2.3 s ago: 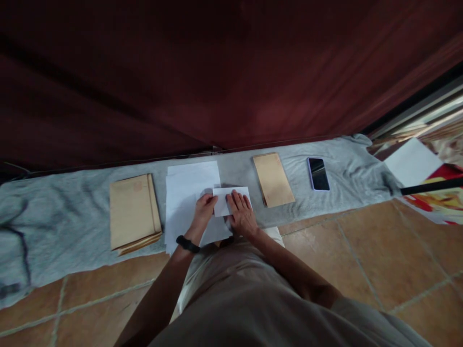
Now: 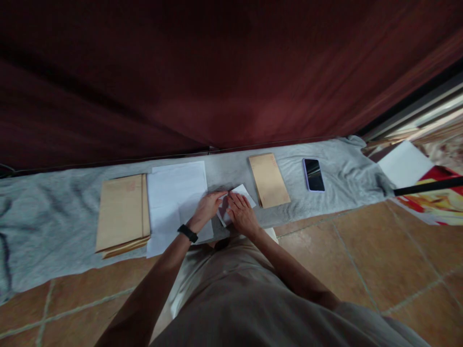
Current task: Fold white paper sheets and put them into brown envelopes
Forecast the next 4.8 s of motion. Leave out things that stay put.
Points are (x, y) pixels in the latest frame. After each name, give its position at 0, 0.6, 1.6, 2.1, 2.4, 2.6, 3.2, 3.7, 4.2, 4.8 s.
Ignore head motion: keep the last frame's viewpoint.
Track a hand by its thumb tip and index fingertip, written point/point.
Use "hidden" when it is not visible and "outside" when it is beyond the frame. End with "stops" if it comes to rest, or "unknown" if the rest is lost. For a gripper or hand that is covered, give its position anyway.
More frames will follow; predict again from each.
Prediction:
folded white paper: (236, 204) (230, 203) (232, 202) (233, 203) (233, 204) (230, 181) (229, 202) stops
left hand: (220, 200)/(229, 194) (234, 219)/(229, 203) (230, 212)/(224, 197) (226, 203)/(225, 191) (226, 196)/(227, 196) (224, 190)/(226, 189) (229, 218)/(235, 207) (233, 217)/(230, 202) (233, 211)/(230, 195) (230, 211)/(225, 196)
right hand: (229, 210)/(227, 198) (232, 204)/(233, 190) (233, 201)/(237, 187) (238, 213)/(238, 198) (240, 211)/(240, 196) (252, 205)/(255, 187) (240, 214)/(236, 201) (230, 204)/(229, 191) (235, 203)/(234, 191) (235, 207)/(240, 192)

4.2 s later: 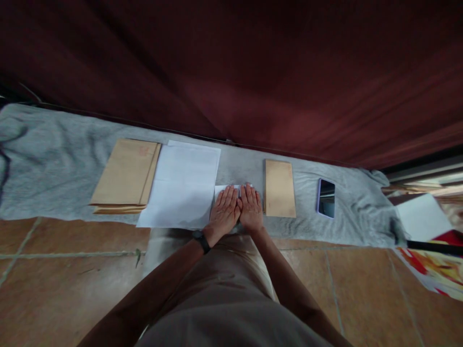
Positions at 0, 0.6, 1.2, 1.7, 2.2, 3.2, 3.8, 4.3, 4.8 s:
folded white paper: (234, 199) (233, 198) (235, 199) (234, 198) (234, 199) (235, 198) (235, 200) (235, 203) (231, 209)
left hand: (235, 208)/(237, 191) (232, 207)/(231, 190) (235, 210)/(238, 195) (233, 231)/(235, 213) (230, 237)/(230, 214) (234, 196)/(235, 185) (231, 191)/(232, 191) (231, 201)/(229, 198) (222, 191)/(219, 194)
right hand: (239, 201)/(241, 188) (238, 205)/(247, 191) (239, 224)/(244, 208) (240, 225)/(240, 210) (240, 226)/(242, 210) (240, 226)/(247, 208) (247, 223)/(254, 206) (247, 206)/(242, 208) (245, 208)/(245, 211)

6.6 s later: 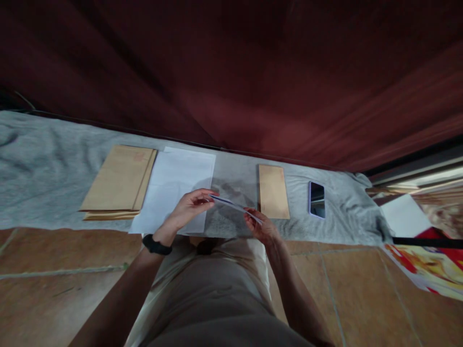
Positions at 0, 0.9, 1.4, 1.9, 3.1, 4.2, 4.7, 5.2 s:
left hand: (215, 204)/(216, 196) (213, 204)/(212, 204) (215, 203)/(211, 204) (213, 204)/(212, 205) (230, 202)/(230, 191) (222, 226)/(220, 210) (233, 205)/(230, 189) (231, 204)/(232, 190)

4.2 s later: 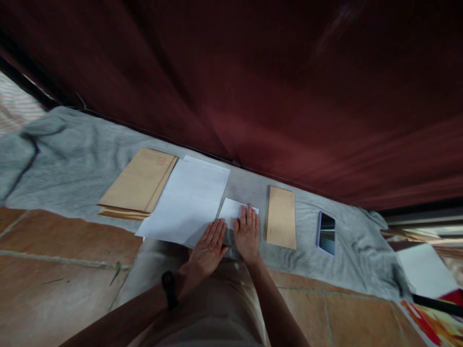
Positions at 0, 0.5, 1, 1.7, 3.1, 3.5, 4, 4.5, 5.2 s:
left hand: (226, 243)/(226, 226) (241, 223)/(240, 206) (238, 222)/(241, 207) (241, 225)/(241, 207) (227, 247)/(231, 228) (233, 221)/(236, 207) (233, 221)/(233, 206) (231, 239)/(235, 222) (229, 250)/(234, 226)
right hand: (236, 222)/(243, 208) (239, 223)/(243, 208) (240, 234)/(248, 219) (234, 241)/(246, 225) (238, 223)/(245, 209) (238, 223)/(245, 209) (238, 223)/(245, 209) (238, 222)/(245, 209) (241, 235)/(248, 220)

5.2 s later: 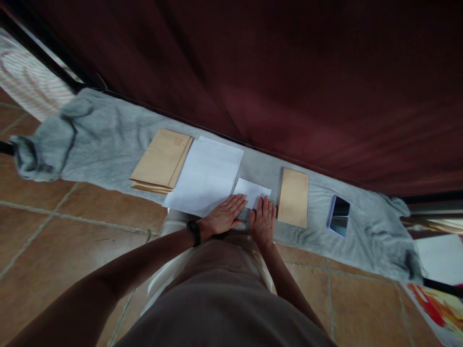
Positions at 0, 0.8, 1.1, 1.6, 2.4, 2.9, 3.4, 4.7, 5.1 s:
left hand: (242, 224)/(246, 204) (236, 208)/(248, 203) (237, 207)/(248, 201) (234, 204)/(244, 196) (236, 187)/(234, 191) (237, 205)/(232, 205) (243, 203)/(240, 204) (243, 202)/(240, 201) (240, 202)/(239, 199)
right hand: (253, 212)/(259, 199) (253, 211)/(253, 201) (256, 212)/(254, 201) (263, 213)/(257, 202) (266, 203)/(265, 206) (269, 202)/(267, 203) (260, 205)/(258, 204) (257, 209)/(257, 196) (243, 216)/(250, 200)

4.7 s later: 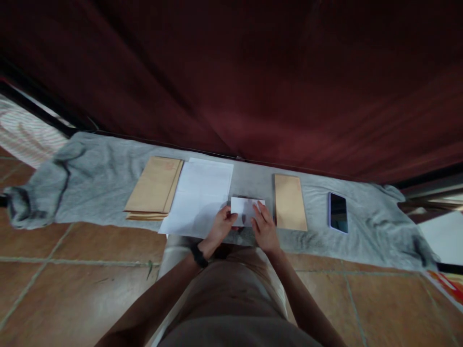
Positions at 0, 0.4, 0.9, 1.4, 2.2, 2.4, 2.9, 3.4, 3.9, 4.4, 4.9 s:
folded white paper: (247, 212) (248, 213) (254, 205) (247, 217) stops
brown envelope: (153, 184) (153, 184) (153, 184) (153, 184) (153, 185) (150, 183) (105, 185) (187, 195) (190, 196) (184, 204) (190, 203)
left hand: (239, 215)/(237, 214) (237, 216)/(236, 212) (237, 207)/(234, 201) (231, 214)/(238, 206) (157, 192)/(133, 186) (153, 195)/(129, 190) (131, 201)/(125, 202) (203, 208)/(192, 215) (204, 212)/(195, 217) (202, 218)/(197, 218) (207, 221)/(207, 192)
right hand: (254, 220)/(253, 206) (242, 230)/(247, 212) (256, 213)/(252, 211) (266, 221)/(269, 214) (244, 229)/(244, 215) (244, 229)/(244, 215) (244, 229)/(244, 214) (245, 228)/(245, 214) (227, 206)/(227, 200) (218, 206)/(217, 207) (223, 206)/(221, 207)

